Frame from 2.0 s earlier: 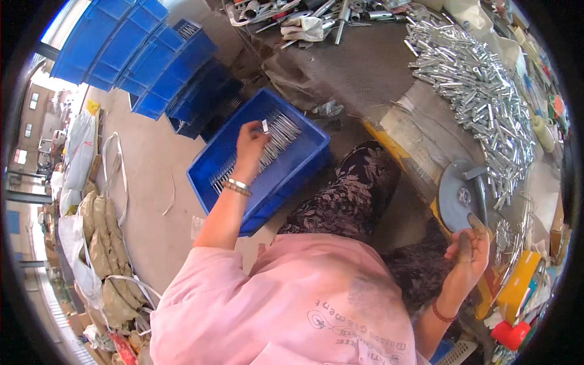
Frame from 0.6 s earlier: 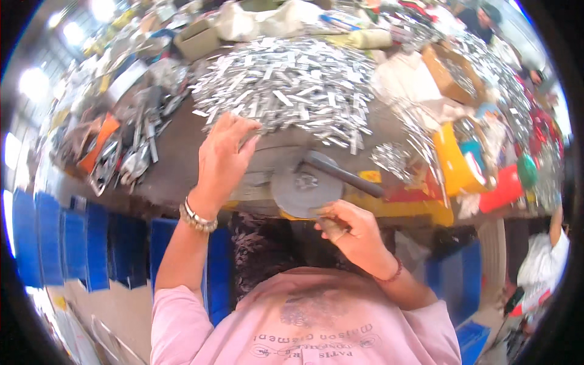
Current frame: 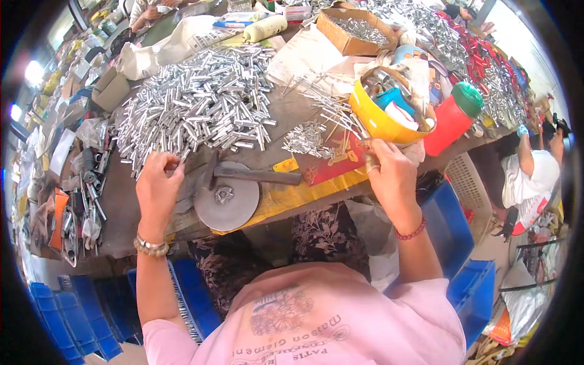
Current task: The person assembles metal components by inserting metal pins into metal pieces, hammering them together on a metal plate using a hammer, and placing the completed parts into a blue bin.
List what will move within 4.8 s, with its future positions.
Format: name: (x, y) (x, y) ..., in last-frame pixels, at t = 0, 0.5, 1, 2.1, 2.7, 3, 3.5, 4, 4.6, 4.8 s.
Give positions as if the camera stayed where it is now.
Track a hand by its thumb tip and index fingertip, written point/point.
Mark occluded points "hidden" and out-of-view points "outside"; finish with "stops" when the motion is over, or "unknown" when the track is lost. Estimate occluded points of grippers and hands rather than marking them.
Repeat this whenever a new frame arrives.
hammer with dark handle: (248, 174) (248, 174) (248, 174) (248, 174) (248, 174) (248, 174) (248, 174) (248, 174) (248, 174) (238, 167)
short silver metal sleeve: (181, 162) (215, 209) (221, 207) (222, 211) (218, 212) (220, 212) (219, 212) (225, 209) stops
thin metal rod: hidden (341, 116) (306, 156) (234, 207) (244, 200) (246, 200) (244, 200) (233, 207) (232, 205) (245, 200)
left hand: (178, 168)/(174, 163) (207, 217)/(204, 210) (220, 216)/(218, 201) (219, 218)/(214, 211) (214, 218)/(210, 212) (215, 217)/(212, 211) (212, 217)/(209, 211) (221, 215)/(216, 209) stops
right hand: (370, 156)/(368, 145) (345, 126)/(344, 123) (306, 163)/(300, 151) (253, 208)/(252, 207) (310, 165)/(308, 160) (348, 159)/(351, 152) (342, 159)/(343, 153) (237, 200)/(233, 197) (241, 196)/(234, 192) (264, 176)/(250, 165)

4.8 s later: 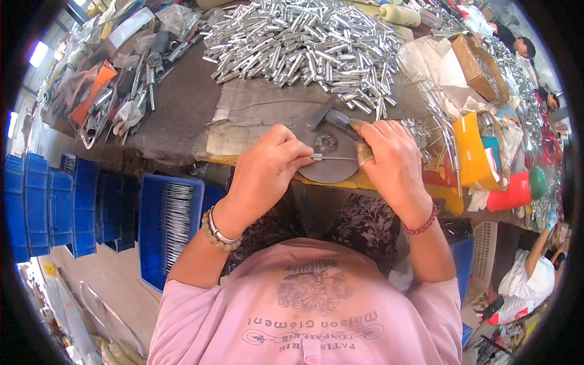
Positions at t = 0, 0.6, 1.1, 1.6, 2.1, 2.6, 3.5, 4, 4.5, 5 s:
hammer with dark handle: (345, 124) (346, 155) (350, 133) stops
short silver metal sleeve: (316, 157) (314, 155) (308, 162) (301, 168) (179, 187) (172, 234) hidden hidden hidden hidden
thin metal rod: (339, 159) (329, 156) (328, 178) (310, 199) (203, 209) hidden hidden hidden hidden hidden
short silver metal sleeve: hidden hidden hidden hidden hidden hidden hidden hidden (285, 79) (307, 154)
left hand: (305, 161)/(306, 153) (302, 159)/(302, 150) (303, 166)/(306, 156) (298, 184)/(284, 150) (187, 195)/(173, 184) (172, 233)/(162, 233) (263, 87)/(259, 69) (287, 75)/(290, 60) (289, 83)/(287, 77) (298, 157)/(300, 148)
right hand: (365, 146)/(359, 128) (364, 184)/(357, 162) (349, 192)/(352, 183) (316, 223)/(313, 210) (368, 171)/(364, 151) (366, 166)/(364, 152) (341, 189)/(340, 182) (363, 201)/(362, 193) (435, 144)/(433, 141) (412, 140)/(420, 128)

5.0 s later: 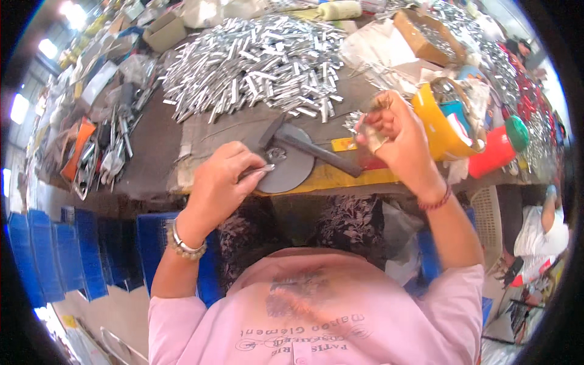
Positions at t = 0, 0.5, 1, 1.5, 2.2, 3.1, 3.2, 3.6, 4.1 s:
thin metal rod: (367, 120) (285, 174) (283, 172) (278, 173) (291, 171) hidden hidden hidden (280, 172)
right hand: (360, 130)/(365, 116) (310, 175)/(307, 172) (307, 178)/(306, 175) (305, 181)/(305, 181) (393, 151)/(393, 146) (276, 167)/(274, 164) (275, 167)/(272, 164) (281, 169)/(277, 160) (284, 158)/(277, 155)

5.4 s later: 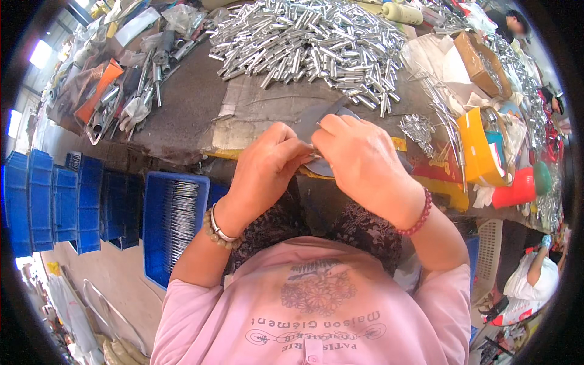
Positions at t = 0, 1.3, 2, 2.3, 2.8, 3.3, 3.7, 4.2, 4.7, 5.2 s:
hammer with dark handle: (339, 109) (339, 109) (363, 145) (349, 147) (337, 148) (351, 142) (357, 147) (361, 141) (348, 144) (362, 134)
thin metal rod: hidden (329, 150) (341, 154) (334, 153) (336, 153) (337, 152) (335, 151) (340, 149) (332, 151) (328, 179)
right hand: (329, 156)/(328, 154) (340, 157)/(338, 142) (375, 175)/(370, 151) (369, 175)/(358, 151) (370, 176)/(351, 158) (375, 175)/(365, 153) (372, 180)/(360, 158) (374, 158)/(369, 128) (362, 170)/(355, 143) (342, 195)/(345, 184)

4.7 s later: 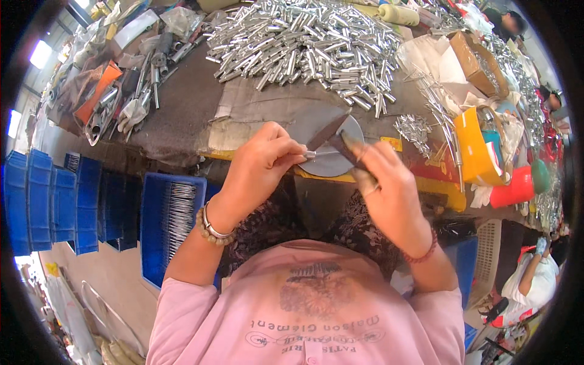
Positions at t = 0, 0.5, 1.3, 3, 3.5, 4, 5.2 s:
hammer with dark handle: (343, 146) (357, 132) stops
short silver metal sleeve: (309, 154) (309, 159) (259, 162) hidden hidden hidden hidden
thin metal rod: (328, 153) (324, 181) (271, 201) hidden hidden hidden hidden
short silver metal sleeve: hidden hidden hidden hidden (266, 113) (302, 149) (308, 155)
thin metal rod: hidden hidden hidden hidden hidden (437, 140) (328, 158)
left hand: (298, 159)/(300, 151) (301, 161)/(305, 147) (264, 178)/(248, 152) (250, 89)/(250, 72) (268, 114)/(269, 98) (298, 153)/(302, 142) (298, 162)/(301, 150)
right hand: (357, 172)/(350, 145) (338, 198)/(341, 186) (334, 203)/(336, 180) (348, 208)/(343, 193) (451, 155)/(451, 143) (443, 156)/(444, 140) (346, 159)/(345, 160)

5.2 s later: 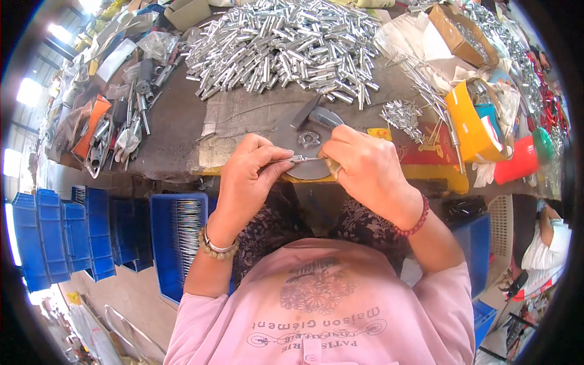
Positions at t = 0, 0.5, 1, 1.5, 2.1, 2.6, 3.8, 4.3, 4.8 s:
hammer with dark handle: (327, 120) (327, 120) (327, 120) (327, 120) (327, 120) (327, 120) (323, 165) (325, 135) (325, 135)
thin metal rod: (314, 159) (308, 158) (323, 157) (324, 157) (329, 156) hidden (339, 154) (320, 159) (309, 194)
left hand: (286, 167)/(287, 155) (284, 166)/(286, 157) (282, 165)/(283, 157) (283, 166)/(282, 157) (287, 165)/(288, 156) (290, 164)/(290, 155) (290, 163)/(289, 156) (287, 167)/(288, 156) (286, 179)/(275, 150)
right hand: (333, 157)/(332, 158) (324, 153)/(321, 155) (431, 150)/(431, 141) (428, 152)/(426, 136) (422, 155)/(422, 145) (310, 156)/(300, 143) (354, 188)/(342, 176) (343, 169)/(337, 159) (313, 215)/(312, 203)

